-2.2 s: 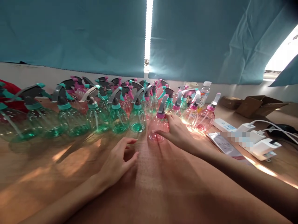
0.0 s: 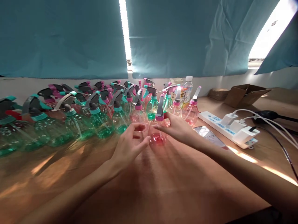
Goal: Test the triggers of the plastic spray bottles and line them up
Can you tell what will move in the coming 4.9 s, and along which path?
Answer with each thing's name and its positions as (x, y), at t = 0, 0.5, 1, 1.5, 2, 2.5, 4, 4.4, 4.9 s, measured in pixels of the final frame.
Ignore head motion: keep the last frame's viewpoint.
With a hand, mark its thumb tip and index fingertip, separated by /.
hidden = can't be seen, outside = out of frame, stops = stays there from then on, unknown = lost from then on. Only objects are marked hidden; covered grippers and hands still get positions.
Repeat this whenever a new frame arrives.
pink spray bottle with grey trigger head: (158, 128) (140, 154) (127, 145) (122, 136) (124, 136) (123, 136) (125, 135) stops
left hand: (150, 136)/(146, 129) (152, 131)/(152, 119) (135, 131)/(140, 126) (132, 129)/(138, 123) (131, 130)/(135, 127) (131, 131)/(133, 131) (136, 126)/(141, 115) stops
right hand: (154, 126)/(160, 120) (137, 168)/(138, 136) (151, 166)/(147, 143) (154, 164)/(149, 144) (154, 159)/(150, 144) stops

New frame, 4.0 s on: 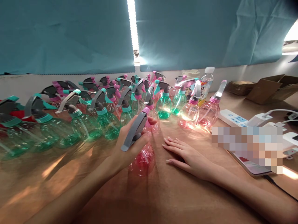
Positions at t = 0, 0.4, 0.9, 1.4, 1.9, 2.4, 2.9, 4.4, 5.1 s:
left hand: (150, 132)/(155, 118) (149, 133)/(154, 118) (150, 133)/(155, 118) (150, 131)/(155, 118) (151, 133)/(154, 124) (149, 132)/(152, 127) (147, 135)/(153, 129) (152, 132)/(155, 119) (151, 132)/(154, 126)

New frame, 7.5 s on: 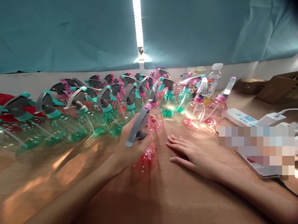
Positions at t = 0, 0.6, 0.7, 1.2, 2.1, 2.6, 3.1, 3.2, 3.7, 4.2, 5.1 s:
left hand: (149, 134)/(152, 127) (152, 132)/(153, 123) (151, 132)/(153, 123) (151, 131)/(154, 115) (151, 132)/(153, 119) (152, 138)/(155, 130) (153, 137)/(159, 125) (154, 138)/(159, 121) (156, 137)/(159, 122) (155, 138)/(157, 120) (156, 134)/(157, 124)

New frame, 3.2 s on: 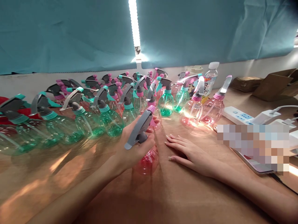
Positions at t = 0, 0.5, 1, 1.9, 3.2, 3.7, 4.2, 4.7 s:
left hand: (152, 137)/(156, 121) (154, 137)/(157, 122) (153, 137)/(154, 120) (153, 134)/(154, 124) (150, 136)/(151, 133) (150, 134)/(150, 128) (150, 133)/(148, 130) (153, 133)/(155, 119)

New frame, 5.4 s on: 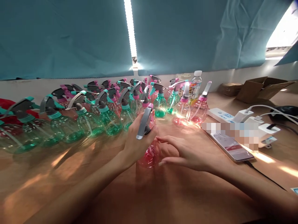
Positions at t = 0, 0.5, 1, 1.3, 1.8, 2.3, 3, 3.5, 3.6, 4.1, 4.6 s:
pink spray bottle with grey trigger head: (148, 143) (167, 138) (167, 115) (165, 113) (164, 112) (164, 109) stops
pink spray bottle with grey trigger head: (182, 109) (182, 109) (182, 109) (182, 109) (182, 109) (182, 109) (183, 108) (184, 123) (181, 130) (140, 146) (139, 144)
left hand: (154, 127)/(153, 125) (180, 128)/(174, 115) (162, 145)/(165, 136) (167, 144)/(172, 139) (168, 144)/(172, 139) (168, 143)/(173, 138) (172, 140)/(174, 138) (194, 123)/(183, 105) (194, 121)/(184, 105) (146, 130)/(151, 121) (143, 130)/(144, 129)
right hand: (161, 163)/(154, 139) (161, 152)/(158, 135) (163, 121)/(166, 109) (161, 117)/(164, 100) (160, 116)/(163, 99) (187, 110)/(188, 105) (177, 109)/(184, 104) (181, 132)/(184, 118) (176, 143)/(178, 122) (160, 144)/(158, 132) (160, 148)/(157, 136)

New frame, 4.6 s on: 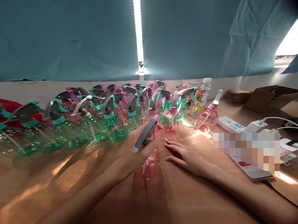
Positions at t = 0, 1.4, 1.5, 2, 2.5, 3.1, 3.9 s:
left hand: (152, 141)/(154, 140) (154, 140)/(154, 138) (153, 140)/(152, 138) (155, 139)/(154, 138) (156, 144)/(157, 130) (155, 145)/(161, 130) unknown

